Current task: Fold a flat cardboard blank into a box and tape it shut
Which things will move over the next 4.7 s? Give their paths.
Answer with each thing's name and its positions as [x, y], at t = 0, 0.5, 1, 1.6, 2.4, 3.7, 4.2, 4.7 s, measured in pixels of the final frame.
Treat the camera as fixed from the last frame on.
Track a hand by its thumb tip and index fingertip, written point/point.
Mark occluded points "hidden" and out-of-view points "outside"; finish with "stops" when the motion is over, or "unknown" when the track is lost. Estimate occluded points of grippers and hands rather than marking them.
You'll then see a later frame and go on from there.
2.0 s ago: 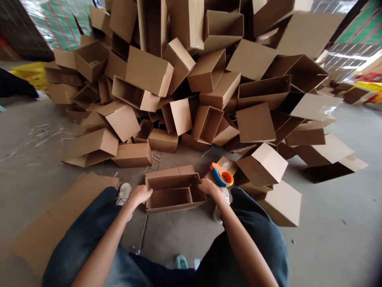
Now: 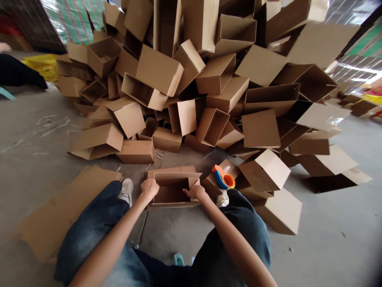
left hand: [156, 183]/[153, 185] [156, 185]/[153, 185] [155, 186]/[153, 186] [156, 185]/[153, 186] [164, 186]/[161, 187] [165, 191]/[153, 197] [166, 189]/[154, 192] [167, 189]/[155, 194]
right hand: [187, 190]/[196, 181] [197, 195]/[200, 177] [195, 194]/[197, 177] [192, 194]/[192, 171] [193, 194]/[192, 171] [194, 190]/[199, 194] stops

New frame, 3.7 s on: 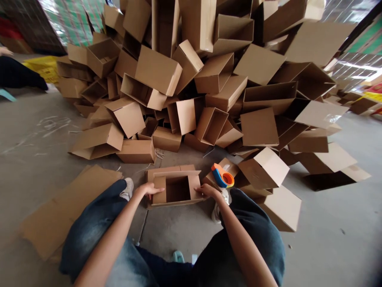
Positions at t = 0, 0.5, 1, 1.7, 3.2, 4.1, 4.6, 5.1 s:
left hand: [164, 189]/[153, 196] [166, 187]/[154, 191] [166, 187]/[155, 193] [165, 187]/[155, 194] [167, 206]/[171, 202] [170, 204]/[170, 201] [169, 205]/[170, 202] [172, 203]/[169, 199]
right hand: [194, 188]/[198, 193] [193, 187]/[198, 193] [192, 187]/[196, 191] [192, 187]/[195, 191] [186, 206]/[184, 199] [187, 205]/[185, 199] [186, 205]/[184, 199] [184, 201]/[184, 198]

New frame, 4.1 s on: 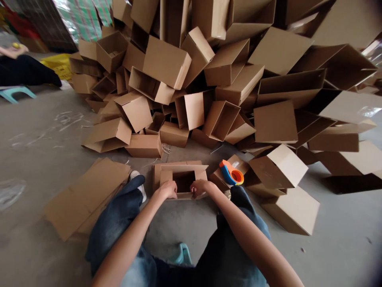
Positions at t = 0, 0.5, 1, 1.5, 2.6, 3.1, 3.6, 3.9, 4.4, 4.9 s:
left hand: [176, 199]/[176, 195] [175, 198]/[176, 196] [178, 197]/[175, 193] [175, 197]/[174, 196] [182, 199]/[174, 191] [184, 180]/[178, 186] [179, 175]/[175, 181] [180, 175]/[175, 181] [179, 175]/[175, 180] [177, 179]/[175, 181]
right hand: [194, 200]/[191, 194] [193, 200]/[190, 194] [191, 196]/[190, 193] [185, 197]/[192, 194] [185, 195]/[191, 191] [185, 194]/[190, 189] [185, 193]/[191, 187] stops

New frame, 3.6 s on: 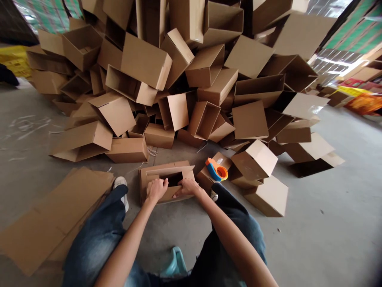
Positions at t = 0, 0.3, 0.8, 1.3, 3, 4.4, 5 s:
left hand: [167, 178]/[163, 185] [167, 178]/[163, 185] [167, 178]/[163, 184] [165, 183]/[163, 185] [149, 196]/[148, 197] [149, 188]/[145, 187] [149, 188]/[141, 190]

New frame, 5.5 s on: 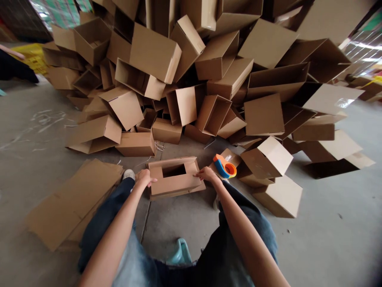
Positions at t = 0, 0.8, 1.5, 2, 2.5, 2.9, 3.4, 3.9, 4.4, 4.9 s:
right hand: [193, 175]/[198, 178] [191, 174]/[200, 174] [190, 175]/[198, 171] [192, 175]/[197, 173] [184, 187]/[183, 158] [180, 186]/[174, 161] [181, 185]/[175, 162] [181, 186]/[175, 163] [179, 188]/[174, 170] [180, 178]/[173, 173]

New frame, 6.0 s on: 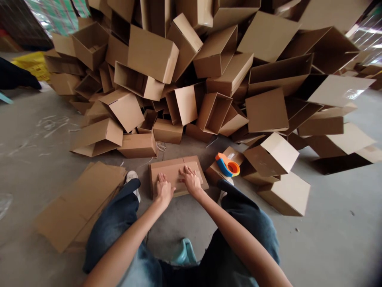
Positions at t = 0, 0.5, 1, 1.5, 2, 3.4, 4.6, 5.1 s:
left hand: [172, 187]/[165, 175] [167, 186]/[166, 176] [163, 180]/[153, 178] [162, 179]/[154, 178] [162, 179]/[154, 177] [164, 181]/[155, 176] [164, 181]/[156, 179] [162, 180]/[155, 182]

